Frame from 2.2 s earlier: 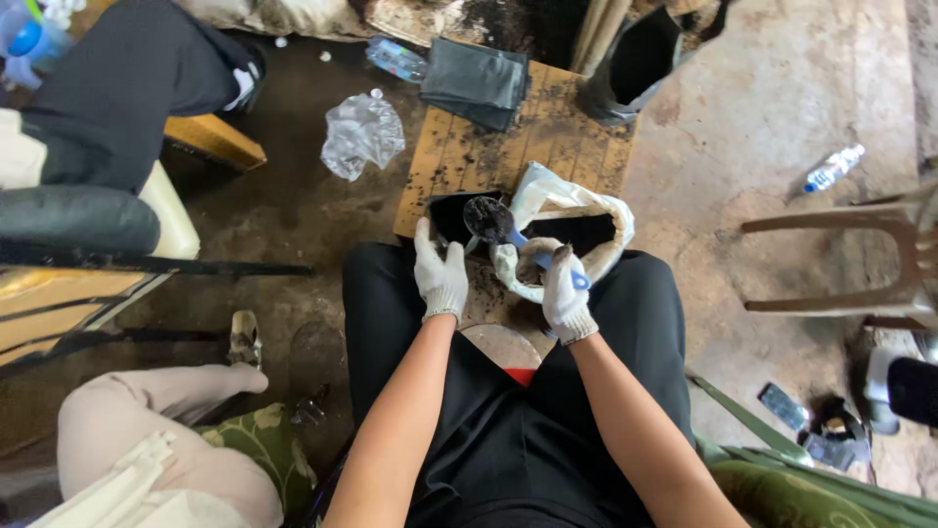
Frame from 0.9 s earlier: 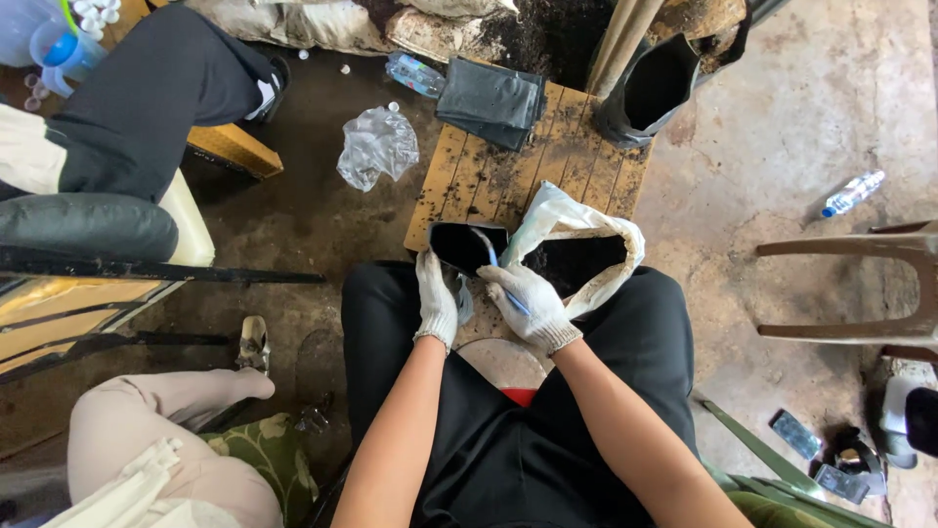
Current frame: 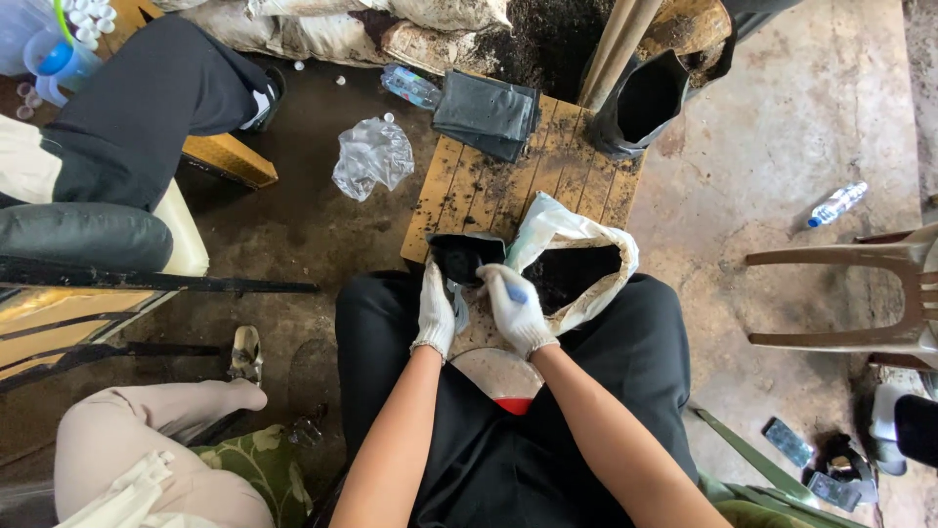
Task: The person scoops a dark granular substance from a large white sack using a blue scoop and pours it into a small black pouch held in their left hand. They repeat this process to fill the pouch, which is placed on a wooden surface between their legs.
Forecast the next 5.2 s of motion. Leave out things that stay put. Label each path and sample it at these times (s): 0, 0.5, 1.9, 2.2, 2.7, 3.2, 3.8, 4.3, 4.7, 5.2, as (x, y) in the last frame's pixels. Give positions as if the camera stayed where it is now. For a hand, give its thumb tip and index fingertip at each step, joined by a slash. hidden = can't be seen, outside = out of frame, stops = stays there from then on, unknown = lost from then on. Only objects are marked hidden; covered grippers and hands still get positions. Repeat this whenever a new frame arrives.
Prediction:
blue scoop: (495, 277) (491, 276) (622, 282) (577, 286) (568, 275) (581, 277) (562, 288) (587, 285) (586, 279) (506, 280)
left hand: (440, 267)/(433, 263) (437, 264)/(433, 259) (456, 260)/(440, 266) (502, 264)/(501, 290) (479, 275)/(503, 277) (502, 321)/(493, 306) (504, 322)/(495, 306) (508, 269)/(495, 284) (471, 274)/(461, 292) (425, 270)/(421, 279)
right hand: (489, 279)/(475, 276) (491, 271)/(477, 264) (672, 268)/(620, 275) (604, 281)/(592, 271) (574, 272)/(555, 285) (585, 275)/(572, 282) (570, 286)/(560, 304) (628, 271)/(584, 283) (638, 263)/(589, 276) (509, 281)/(493, 276)

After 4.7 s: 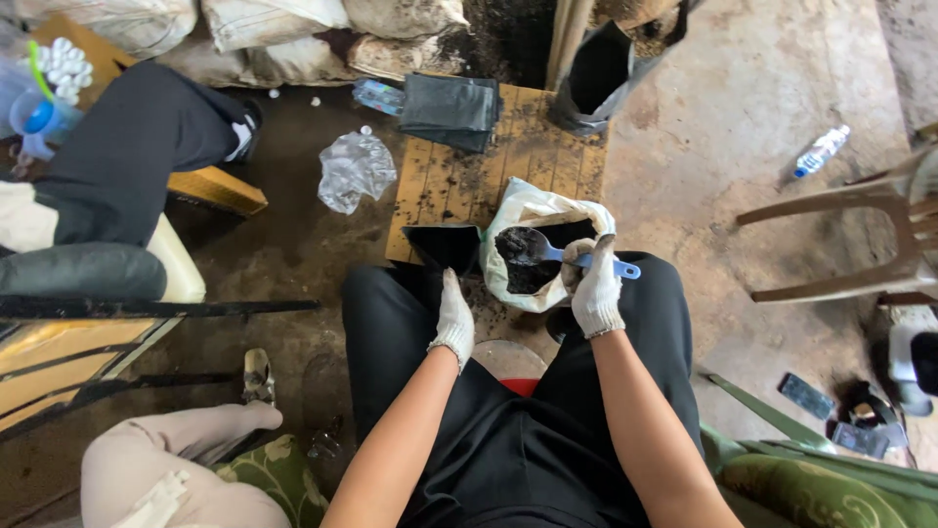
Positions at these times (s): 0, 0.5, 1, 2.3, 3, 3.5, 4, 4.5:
blue scoop: (560, 255) (483, 266) (484, 271) (486, 274) (483, 273) (479, 279) stops
left hand: (448, 265)/(445, 286) (408, 269)/(408, 280) (432, 251)/(400, 257) (430, 258)/(395, 249) (406, 250)/(388, 247) (437, 236)/(412, 232) (424, 301)/(427, 261) (422, 298)/(417, 267)
right hand: (607, 232)/(563, 252) (485, 267)/(470, 265) (479, 279)/(469, 269) (482, 273)/(477, 265) (482, 284)/(476, 274) (479, 296)/(470, 280) (479, 299)/(470, 277) (478, 293)/(470, 270)

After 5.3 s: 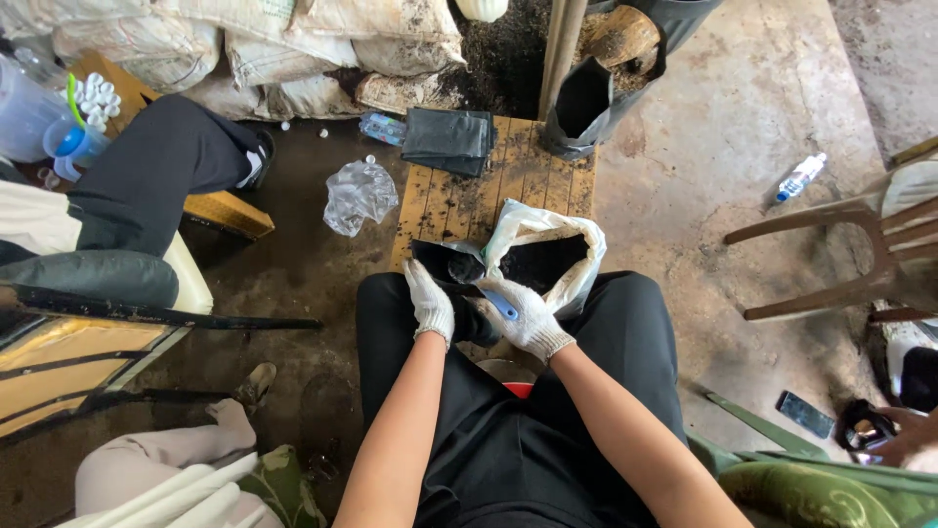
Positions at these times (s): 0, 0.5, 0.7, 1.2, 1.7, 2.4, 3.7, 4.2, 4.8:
small black pouch: (446, 267) (443, 272) (440, 275) (440, 269) (444, 275) (455, 288) stops
left hand: (421, 310)/(424, 284) (407, 316)/(425, 284) (412, 322)/(417, 293) (425, 325)/(411, 296) (413, 274)/(406, 273) (444, 273)/(420, 266) (434, 270)/(419, 273) stops

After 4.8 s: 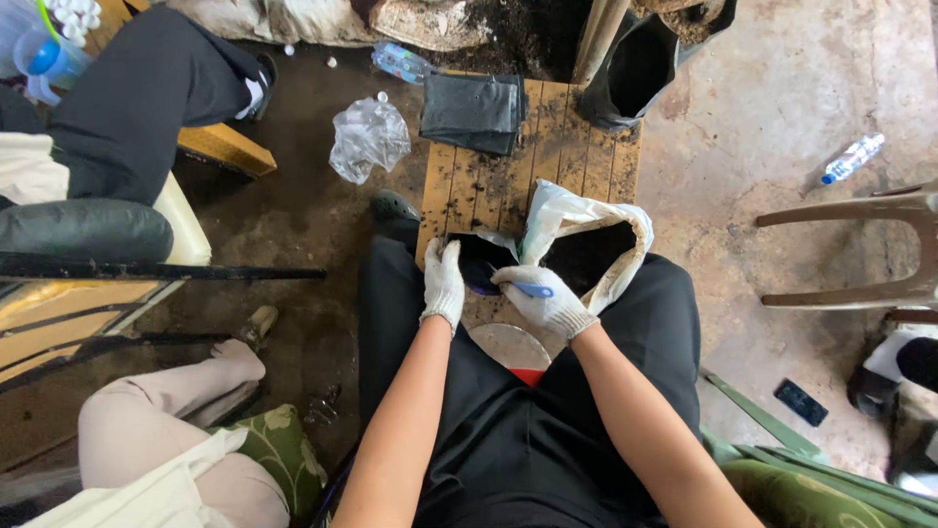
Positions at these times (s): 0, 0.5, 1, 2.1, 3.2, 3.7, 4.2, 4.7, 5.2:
blue scoop: (509, 285) (523, 261) (533, 259) (501, 311) (498, 282) (497, 263) (514, 260) (590, 276) (588, 280)
small black pouch: (481, 261) (478, 259) (481, 257) (492, 261) (480, 237) (474, 242) (478, 241) stops
left hand: (454, 241)/(434, 242) (465, 245)/(439, 244) (460, 253)/(442, 236) (489, 246)/(491, 227) (447, 230)/(413, 221) (437, 250)/(430, 240) (445, 228)/(429, 227) (475, 236)/(445, 223) (470, 240)/(440, 227)
right hand: (507, 285)/(492, 276) (509, 265)/(498, 253) (521, 256)/(511, 250) (490, 320)/(487, 286) (487, 277)/(485, 257) (482, 261)/(478, 251) (517, 261)/(500, 249) (593, 265)/(580, 263) (598, 260)/(574, 269)

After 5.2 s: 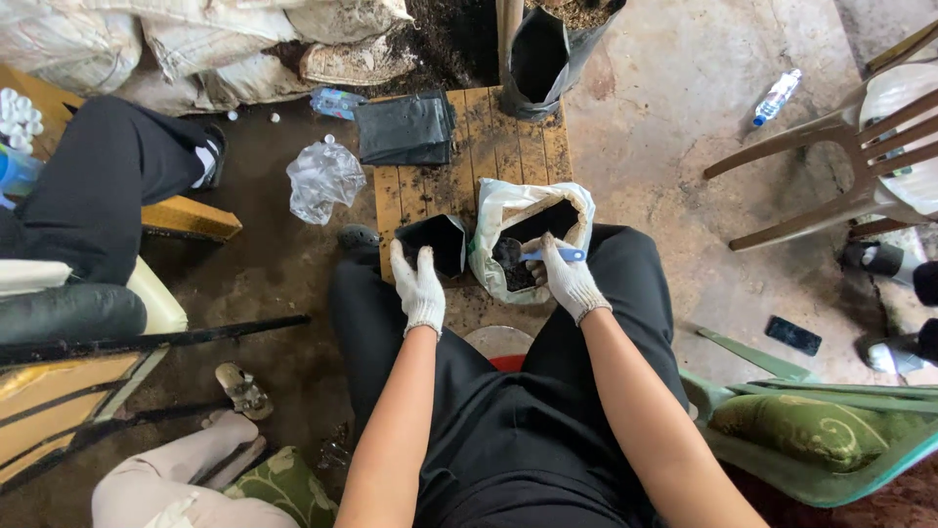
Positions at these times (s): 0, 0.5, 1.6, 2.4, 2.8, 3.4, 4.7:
blue scoop: (539, 255) (571, 250) (465, 262) (454, 252) (459, 249) (558, 250) (554, 245)
left hand: (422, 244)/(394, 239) (408, 231)/(385, 230) (381, 293)/(373, 267) (377, 273)/(379, 246) (377, 277)/(375, 252) (382, 240)/(373, 239) (378, 245)/(366, 239)
right hand: (542, 234)/(525, 248) (604, 229)/(573, 242) (457, 265)/(446, 255) (460, 248)/(448, 247) (474, 239)/(467, 248) (628, 222)/(587, 236) (590, 220)/(561, 242)

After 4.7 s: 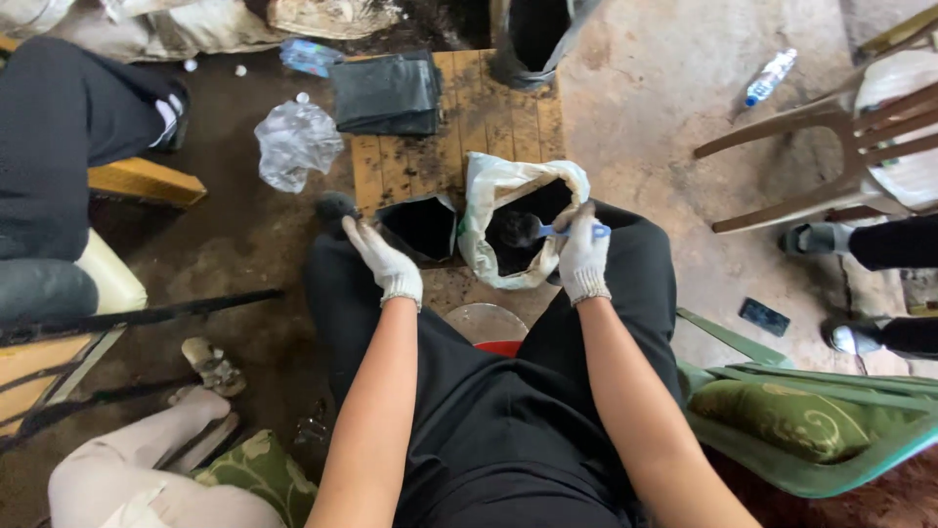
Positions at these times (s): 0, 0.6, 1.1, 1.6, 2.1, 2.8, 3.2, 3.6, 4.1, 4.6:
blue scoop: (551, 230) (547, 245) (553, 233) (563, 224) (557, 235) (555, 232) (596, 228) (604, 209) (587, 215) (571, 212)
white sack of dark granules: (523, 220) (523, 220) (523, 220) (522, 221) (521, 224) (521, 218) (529, 214) (543, 192) (524, 194) (520, 189)
left hand: (360, 224)/(346, 217) (370, 222)/(353, 213) (465, 264)/(440, 231) (516, 321)/(526, 281) (515, 296)/(520, 266) (514, 265)/(514, 251) (517, 246)/(518, 242) (518, 180)/(522, 185) (492, 220)/(494, 219) (515, 277)/(507, 273)
right hand: (591, 206)/(559, 227) (551, 232)/(543, 253) (551, 217)/(553, 245) (565, 198)/(565, 238) (559, 206)/(555, 238) (567, 218)/(564, 229) (628, 209)/(606, 221) (645, 206)/(617, 205) (612, 204)/(595, 211) (590, 195)/(576, 208)

